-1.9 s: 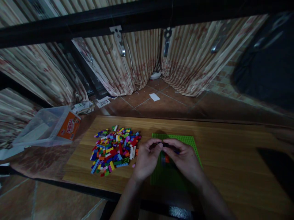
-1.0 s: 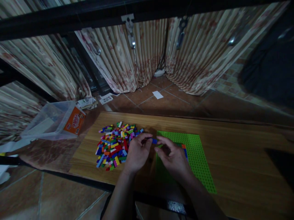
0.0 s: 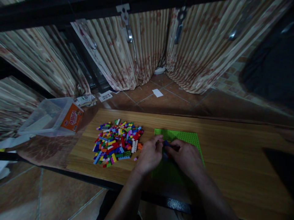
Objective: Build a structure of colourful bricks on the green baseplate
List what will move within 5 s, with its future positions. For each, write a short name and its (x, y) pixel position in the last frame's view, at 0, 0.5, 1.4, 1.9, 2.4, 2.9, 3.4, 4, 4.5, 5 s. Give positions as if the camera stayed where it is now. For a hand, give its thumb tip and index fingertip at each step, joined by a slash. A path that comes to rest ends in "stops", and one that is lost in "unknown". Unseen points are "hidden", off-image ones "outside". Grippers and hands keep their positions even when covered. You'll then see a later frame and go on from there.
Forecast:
left hand: (161, 143)/(164, 136) (161, 144)/(165, 137) (159, 145)/(163, 137) (160, 144)/(164, 137) (164, 146)/(165, 136) (165, 147)/(168, 140) (165, 148)/(168, 141) (163, 147)/(167, 142) (164, 146)/(167, 141) (163, 146)/(164, 137)
right hand: (167, 146)/(169, 148) (168, 150)/(163, 141) (166, 147)/(165, 141) stops

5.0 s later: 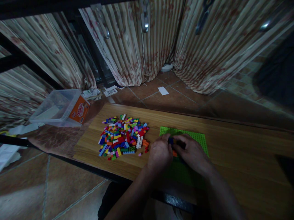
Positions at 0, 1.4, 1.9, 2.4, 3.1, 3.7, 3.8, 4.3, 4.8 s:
left hand: (169, 144)/(170, 135) (167, 143)/(169, 134) (167, 143)/(168, 135) (162, 139)/(163, 132) (117, 128)/(121, 123) (106, 126)/(108, 122) (105, 126)/(106, 122) (109, 126)/(111, 122) (136, 127)/(137, 128)
right hand: (175, 144)/(171, 139) (177, 140)/(171, 139) (176, 142)/(170, 142) (175, 143)/(170, 142) (175, 142)/(170, 142) (175, 142)/(170, 142) (175, 142)/(170, 142) (175, 142)/(170, 142) (184, 136)/(179, 134)

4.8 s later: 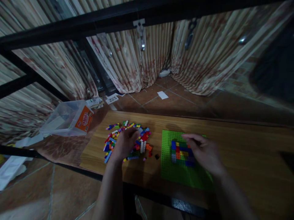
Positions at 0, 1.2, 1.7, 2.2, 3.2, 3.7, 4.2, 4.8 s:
pale grey-blue brick: (139, 130) (179, 143) stops
left hand: (139, 132)/(140, 133) (174, 141)/(176, 136) (175, 141)/(178, 137) (175, 142)/(178, 137) (172, 139)/(175, 134) (177, 148)/(179, 138) (178, 148)/(179, 139) (168, 141)/(170, 136)
right hand: (186, 139)/(181, 137) (182, 145)/(180, 144) (182, 145)/(180, 145) (182, 145)/(180, 145) (189, 140)/(185, 140) (182, 145)/(179, 145) stops

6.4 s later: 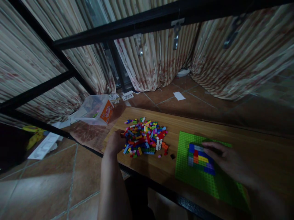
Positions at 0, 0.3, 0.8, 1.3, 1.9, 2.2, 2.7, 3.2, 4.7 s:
second dark blue brick: hidden hidden hidden hidden hidden (197, 144) (232, 140) (210, 148) (209, 149)
left hand: (125, 139)/(126, 133) (129, 141)/(126, 135) (137, 138)/(136, 131) (143, 135)/(142, 131) (159, 129)/(156, 127) (195, 140)/(187, 141) (195, 140)/(193, 139) (195, 142)/(194, 139) (202, 146)/(208, 150)
right hand: (204, 149)/(200, 145) (203, 149)/(200, 146) (206, 146)/(203, 144) (207, 146)/(203, 145) (205, 143)/(201, 141) (193, 148)/(192, 140) (231, 143)/(227, 139) (210, 150)/(205, 147) (206, 150)/(203, 148)

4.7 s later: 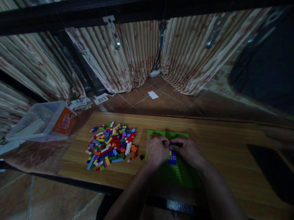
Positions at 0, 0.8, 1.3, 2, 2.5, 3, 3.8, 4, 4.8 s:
white brick: hidden hidden hidden hidden hidden hidden (128, 148) (131, 143) (162, 141)
left hand: (167, 142)/(171, 145) (167, 142)/(171, 144) (167, 142)/(171, 142) (165, 139)/(166, 132) (124, 126)/(123, 121) (105, 128)/(105, 124) (110, 131)/(111, 129) (129, 137)/(131, 135) (154, 138)/(154, 143)
right hand: (170, 145)/(168, 144) (170, 145)/(168, 143) (173, 143)/(170, 143) (173, 142)/(170, 143) (178, 134)/(176, 135) (141, 150)/(140, 145) (128, 153)/(126, 143) (131, 152)/(131, 138) (167, 144)/(163, 142)

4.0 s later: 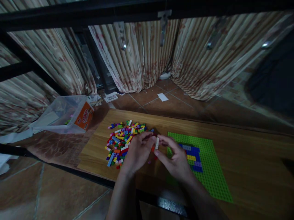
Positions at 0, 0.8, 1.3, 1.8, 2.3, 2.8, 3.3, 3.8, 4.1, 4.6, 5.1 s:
white brick: (157, 143) (189, 144) (186, 150) (186, 148) (187, 149) (187, 149) (189, 150) stops
left hand: (156, 136)/(156, 134) (182, 140)/(180, 145) (180, 146)/(180, 142) (183, 148)/(180, 142) (182, 149)/(179, 142) (181, 148)/(180, 144) (181, 147)/(180, 143) (182, 146)/(178, 141) (183, 147)/(180, 143) (184, 148)/(181, 145) (179, 150)/(178, 145)
right hand: (157, 152)/(157, 137) (198, 148)/(191, 146) (195, 152)/(191, 151) (192, 149)/(191, 148) (195, 150)/(193, 147) (194, 149)/(192, 147) (201, 145)/(196, 144) (203, 144)/(197, 143) (200, 145)/(195, 144) (198, 142)/(195, 142) (190, 143)/(188, 143)

